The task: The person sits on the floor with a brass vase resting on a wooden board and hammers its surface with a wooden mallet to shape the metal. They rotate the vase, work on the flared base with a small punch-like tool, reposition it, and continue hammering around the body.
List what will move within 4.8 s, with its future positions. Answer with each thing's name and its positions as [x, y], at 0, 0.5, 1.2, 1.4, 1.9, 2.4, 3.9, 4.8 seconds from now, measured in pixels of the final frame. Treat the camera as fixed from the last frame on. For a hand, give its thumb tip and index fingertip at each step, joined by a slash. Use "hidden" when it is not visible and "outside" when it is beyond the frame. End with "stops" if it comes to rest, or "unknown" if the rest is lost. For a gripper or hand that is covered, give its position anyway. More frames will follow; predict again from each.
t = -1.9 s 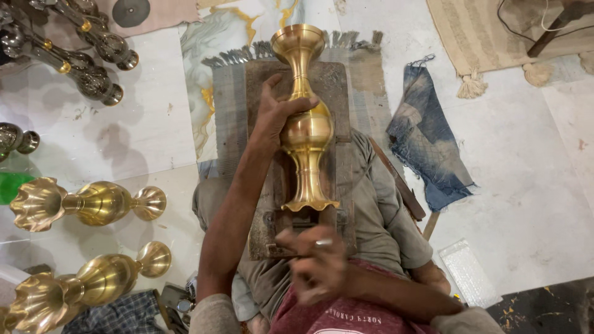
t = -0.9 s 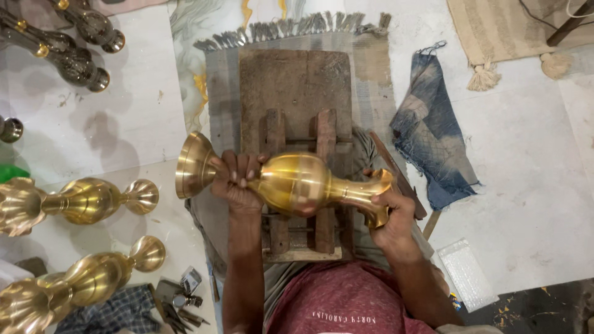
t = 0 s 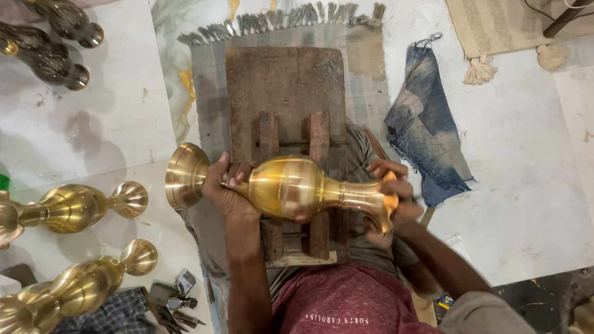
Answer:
brass vase body: [278, 187] [286, 191] [284, 190] [283, 189] [283, 188] [275, 187] [291, 196] [313, 196]
fluted brass vase top: [371, 199] [375, 196] [376, 198] [376, 195] [376, 196] [423, 148] [434, 161] [434, 161]
small metal punch tool: hidden hidden hidden hidden hidden hidden [355, 117] [420, 222]
left hand: [223, 157]/[218, 181] [229, 165]/[230, 188] [229, 162]/[229, 183] [228, 161]/[228, 184] [227, 160]/[225, 183] [222, 162]/[221, 184] [234, 181]/[244, 193] [236, 195]/[211, 184]
right hand: [363, 224]/[392, 200] [383, 192]/[379, 165] [377, 233]/[394, 195] [396, 206]/[402, 168] [385, 209]/[393, 168] [399, 153]/[437, 127] [348, 121]/[337, 118] [406, 218]/[408, 209]

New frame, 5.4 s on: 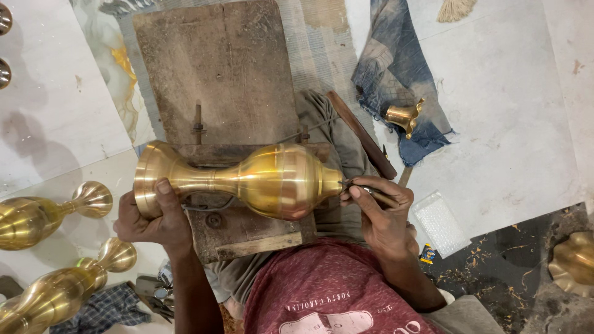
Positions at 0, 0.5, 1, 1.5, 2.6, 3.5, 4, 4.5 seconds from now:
small metal punch tool: [373, 193] [371, 197] [372, 199] [371, 198] [369, 200] [371, 198] [370, 200] [371, 205]
left hand: [159, 181]/[159, 191] [163, 201]/[161, 201] [157, 195]/[159, 201] [155, 193]/[156, 203] [151, 186]/[158, 197] [162, 172]/[168, 183] [165, 176]/[165, 192] [168, 163]/[174, 185]
right hand: [357, 191]/[356, 182] [354, 194]/[358, 189] [353, 195]/[359, 193] [353, 194]/[359, 189] [351, 197]/[358, 194] [354, 196]/[361, 194] [345, 201]/[347, 199] [349, 201]/[359, 204]

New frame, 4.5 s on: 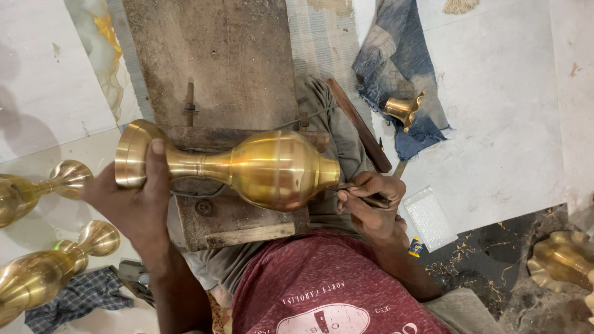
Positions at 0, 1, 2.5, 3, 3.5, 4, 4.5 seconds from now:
small metal punch tool: [365, 198] [366, 193] [362, 196] [363, 188] [361, 184] [357, 196] [357, 184]
left hand: [154, 144]/[161, 168] [161, 150]/[158, 161] [159, 143]/[155, 161] [151, 155]/[158, 175] [153, 163]/[156, 177] [154, 138]/[149, 151] [152, 150]/[153, 165]
right hand: [343, 193]/[353, 196] [343, 187]/[348, 186] [342, 189]/[350, 186] [346, 185]/[355, 183] [347, 184]/[353, 179] [338, 191]/[347, 191] [344, 183]/[353, 176]

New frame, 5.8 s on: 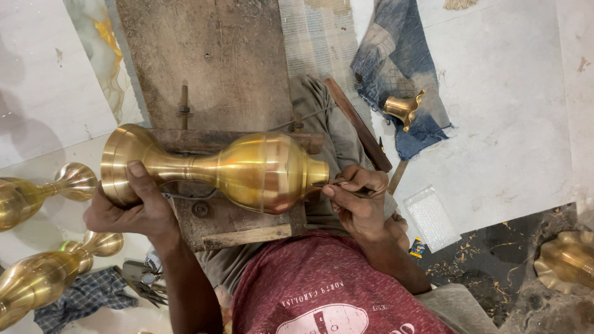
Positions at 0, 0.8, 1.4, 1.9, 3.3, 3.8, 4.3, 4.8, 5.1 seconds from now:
small metal punch tool: [347, 190] [347, 188] [345, 183] [346, 190] [348, 184] [346, 177] [345, 186] [345, 177] [346, 184]
left hand: [131, 163]/[143, 183] [137, 164]/[147, 184] [136, 173]/[139, 193] [146, 134]/[140, 161] [144, 159]/[151, 187] [152, 156]/[144, 165] [148, 146]/[148, 160] [150, 172]/[156, 186] [150, 150]/[150, 165]
right hand: [331, 189]/[348, 196] [331, 188]/[348, 192] [329, 183]/[344, 187] [328, 189]/[346, 194] [331, 187]/[350, 189] [330, 177]/[348, 184] [330, 188]/[347, 190] [331, 177]/[346, 180] [327, 185]/[347, 188]

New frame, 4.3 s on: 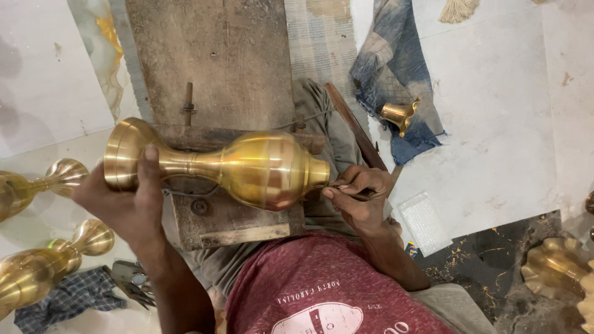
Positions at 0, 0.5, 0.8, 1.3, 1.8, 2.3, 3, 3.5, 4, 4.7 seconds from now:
small metal punch tool: [345, 192] [345, 183] [346, 190] [344, 181] [345, 192] [344, 182] [336, 180] [334, 181] [334, 186] [335, 188]
left hand: [150, 146]/[147, 160] [149, 172]/[154, 187] [151, 150]/[150, 166] [151, 164]/[157, 187] [155, 140]/[149, 155] [147, 162]/[143, 183] [141, 179]/[141, 183] [130, 172]/[140, 196] [126, 148]/[134, 171] [133, 150]/[112, 172]
right hand: [330, 193]/[348, 196] [332, 182]/[347, 186] [328, 190]/[347, 194] [330, 182]/[347, 186] [329, 191]/[346, 195] [329, 184]/[344, 181] [322, 180]/[336, 186] [321, 183]/[340, 192] [316, 187]/[339, 196] [317, 188]/[343, 196]

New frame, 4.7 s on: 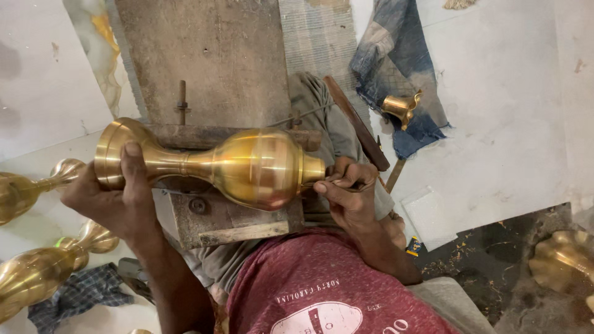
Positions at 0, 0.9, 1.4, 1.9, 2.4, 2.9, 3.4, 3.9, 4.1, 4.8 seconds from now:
brass vase body: [233, 167] [233, 165] [235, 164] [233, 164] [238, 164] [240, 162] [240, 160] [238, 159] [238, 159] [252, 152]
small metal punch tool: [339, 186] [340, 184] [340, 178] [341, 177] [342, 183] [343, 170] [343, 177] [342, 175] [342, 179] [363, 123]
left hand: [131, 152]/[111, 173] [138, 139]/[137, 155] [136, 168]/[115, 181] [131, 155]/[121, 163] [146, 140]/[143, 156] [148, 169]/[123, 183] [152, 134]/[143, 151] [150, 145]/[145, 164] [152, 134]/[141, 134] [172, 170]/[152, 170]
right hand: [320, 186]/[347, 194] [322, 186]/[344, 191] [323, 179]/[347, 186] [323, 177]/[346, 185] [325, 184]/[347, 189] [330, 172]/[350, 180] [328, 178]/[349, 183] [326, 177]/[348, 184] [322, 181]/[344, 185] [351, 120]/[355, 108]

